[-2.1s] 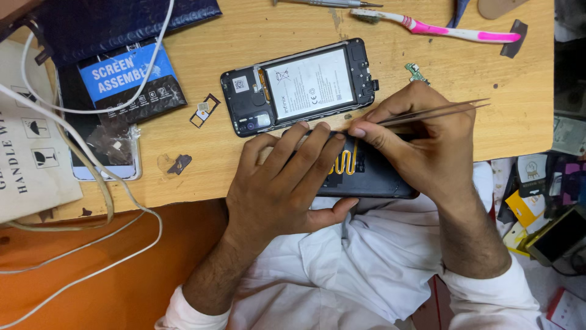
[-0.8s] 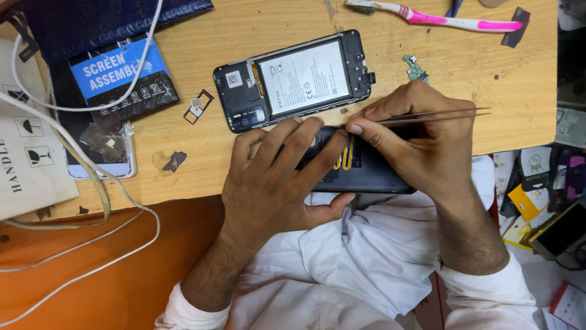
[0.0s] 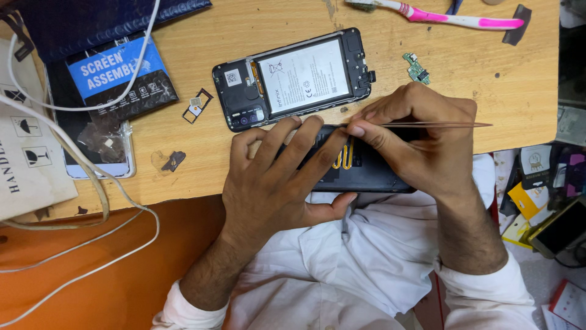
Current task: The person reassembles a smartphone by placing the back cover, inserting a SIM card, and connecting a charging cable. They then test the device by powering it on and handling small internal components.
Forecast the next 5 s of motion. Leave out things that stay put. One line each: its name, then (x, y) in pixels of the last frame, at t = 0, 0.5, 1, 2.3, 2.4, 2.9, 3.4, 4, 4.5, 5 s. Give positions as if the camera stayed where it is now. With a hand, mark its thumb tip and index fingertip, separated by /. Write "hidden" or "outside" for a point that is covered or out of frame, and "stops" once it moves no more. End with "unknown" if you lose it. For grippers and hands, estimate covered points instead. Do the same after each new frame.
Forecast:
phone back cover with gold flex cable: (339, 159) (339, 159) (338, 158) (339, 159) (339, 159) (340, 159) (339, 159) (339, 158) (338, 159) (329, 152)
metal tweezers: (419, 125) (422, 119) (420, 120) (420, 122) (421, 122) (424, 137) (416, 133) (415, 135) (423, 135) (409, 136)
left hand: (354, 188)/(339, 129) (352, 189)/(341, 132) (353, 188)/(338, 132) (353, 188)/(334, 130) (351, 189)/(334, 131) (351, 197)/(332, 118) (347, 199)/(340, 118) (347, 198)/(340, 117) (347, 199)/(337, 120) (344, 195)/(331, 113)
right hand: (354, 123)/(376, 123) (356, 119)/(382, 122) (355, 121)/(380, 123) (354, 124)/(380, 127) (354, 123)/(383, 126) (354, 133)/(377, 131) (351, 133)/(371, 126) (349, 130)/(378, 130) (355, 132)/(383, 132) (340, 131)/(365, 116)

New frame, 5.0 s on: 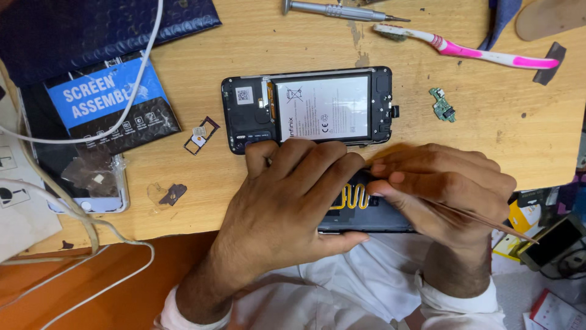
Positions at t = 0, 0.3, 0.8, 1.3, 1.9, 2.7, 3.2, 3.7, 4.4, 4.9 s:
phone back cover with gold flex cable: (350, 200) (354, 202) (367, 213) (376, 224) (377, 228) (362, 232) (358, 229) (357, 227) (362, 227) (363, 227)
metal tweezers: (451, 208) (449, 202) (456, 191) (462, 188) (454, 193) (444, 197) (432, 194) stops
left hand: (361, 245)/(356, 160) (361, 244)/(356, 161) (366, 251)/(375, 176) (376, 261)/(382, 189) (377, 264)/(388, 191) (359, 263)/(366, 190) (360, 263)/(366, 186) (360, 263)/(364, 186) (362, 265)/(369, 185) (363, 265)/(373, 187)
right hand: (367, 186)/(399, 174) (369, 184)/(402, 181) (379, 177)/(413, 179) (392, 180)/(419, 188) (388, 182)/(420, 189) (377, 188)/(408, 190) (372, 186)/(405, 191) stops

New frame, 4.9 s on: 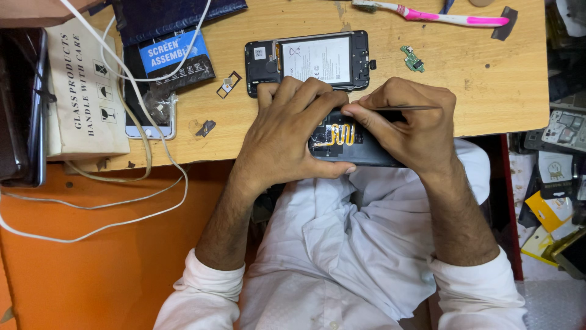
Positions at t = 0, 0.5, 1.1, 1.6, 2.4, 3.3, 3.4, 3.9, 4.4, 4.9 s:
phone back cover with gold flex cable: (343, 138) (343, 138) (341, 139) (345, 140) (354, 136) (356, 136) (355, 136) (357, 134) (360, 135) (345, 131)
metal tweezers: (389, 108) (390, 108) (392, 107) (391, 101) (396, 96) (397, 97) (395, 98) (404, 99) (461, 84) (391, 136)
left hand: (350, 178)/(343, 100) (350, 175)/(343, 101) (349, 177)/(342, 102) (351, 176)/(342, 102) (357, 175)/(347, 94) (358, 173)/(349, 97) (358, 173)/(349, 97) (357, 172)/(350, 98) (353, 155)/(336, 97) (342, 135)/(335, 100)
right hand: (347, 111)/(371, 109) (347, 111)/(371, 109) (348, 109)/(373, 111) (350, 110)/(371, 106) (354, 107)/(371, 102) (357, 107)/(372, 100) (355, 107)/(372, 101) (362, 104)/(378, 96) (401, 85)/(426, 76) (361, 135)/(371, 128)

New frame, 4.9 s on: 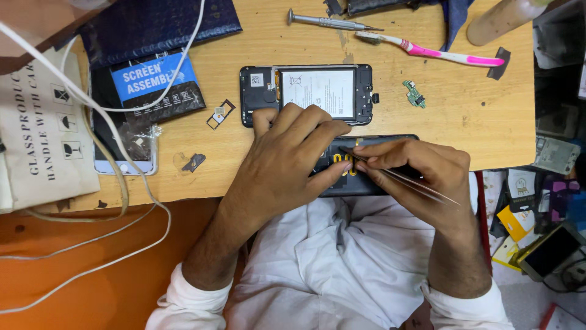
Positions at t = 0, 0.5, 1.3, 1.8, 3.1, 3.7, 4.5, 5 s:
Infinix smartphone body: (306, 93) (306, 93) (306, 93) (306, 93) (339, 90) (456, 123) (418, 136) (352, 189)
phone back cover with gold flex cable: (352, 166) (348, 164) (348, 165) (350, 175) (350, 175) (346, 177) (345, 174) (340, 158)
metal tweezers: (401, 177) (399, 171) (422, 165) (437, 106) (430, 128) stops
left hand: (346, 170)/(342, 132) (344, 169)/(339, 133) (344, 171)/(339, 130) (317, 171)/(309, 157) (297, 214)/(292, 199) (334, 227)/(311, 176) (344, 212)/(313, 156) (302, 213)/(258, 147)
right hand: (365, 167)/(378, 163) (360, 159)/(377, 156) (377, 153)/(398, 150) (441, 134)/(453, 114) (344, 113)/(347, 80) (463, 147)/(471, 120) (430, 164)/(443, 142) (391, 202)/(381, 195)

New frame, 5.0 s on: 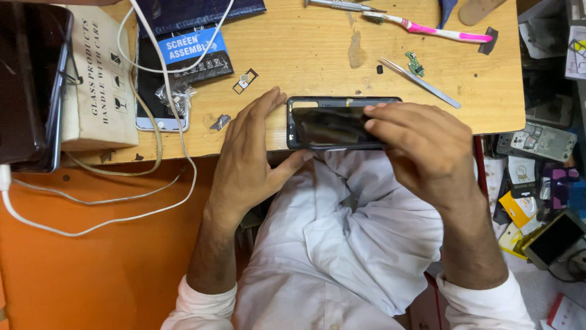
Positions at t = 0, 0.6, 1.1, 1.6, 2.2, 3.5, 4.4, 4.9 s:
Infinix smartphone body: (353, 126) (342, 124) (343, 124) (342, 123) (345, 126) (352, 205) (355, 178) (348, 206)
phone back cover with gold flex cable: (342, 105) hidden hidden hidden hidden (350, 186) (356, 196) (349, 208)
left hand: (310, 156)/(273, 88) (312, 159)/(268, 83) (312, 161)/(277, 88) (312, 149)/(285, 95) (308, 124)/(287, 97) (322, 188)/(309, 174) (336, 205)/(327, 187) (283, 233)/(301, 195)
right hand: (387, 139)/(377, 123) (361, 133)/(346, 122) (346, 157)/(349, 123) (346, 156)/(350, 122) (349, 160)/(350, 125) (392, 201)/(404, 176) (383, 202)/(398, 188) (421, 206)/(400, 188)

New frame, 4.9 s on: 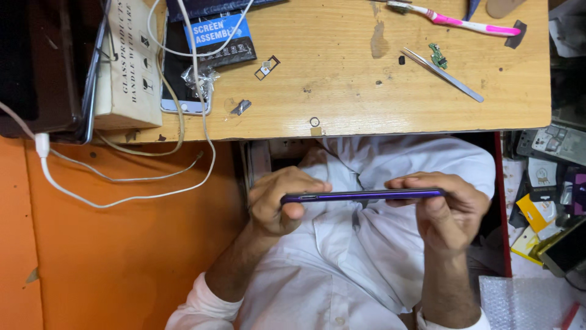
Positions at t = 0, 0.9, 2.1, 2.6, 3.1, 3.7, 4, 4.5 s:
Infinix smartphone body: (362, 193) (362, 197) (379, 74) stops
black SIM tray: (266, 68) (266, 68) (307, 61) (404, 92) (411, 86) (394, 85) (389, 86) (386, 88)
small orange SIM card: (266, 65) (266, 65) hidden (399, 90) (373, 85) (367, 85) (368, 84) (376, 87)
left hand: (299, 212)/(316, 181) (315, 142)/(315, 124) (301, 65)/(294, 57) (377, 88)/(372, 82) (363, 94)/(355, 83) (355, 87)/(357, 77) (356, 86)/(357, 75) (361, 93)/(363, 79)
right hand: (434, 199)/(414, 182) (378, 210)/(363, 166) (376, 96)/(387, 72) (400, 97)/(406, 69) (408, 85)/(414, 69) (398, 86)/(407, 73) (392, 89)/(400, 76) (385, 90)/(393, 72)

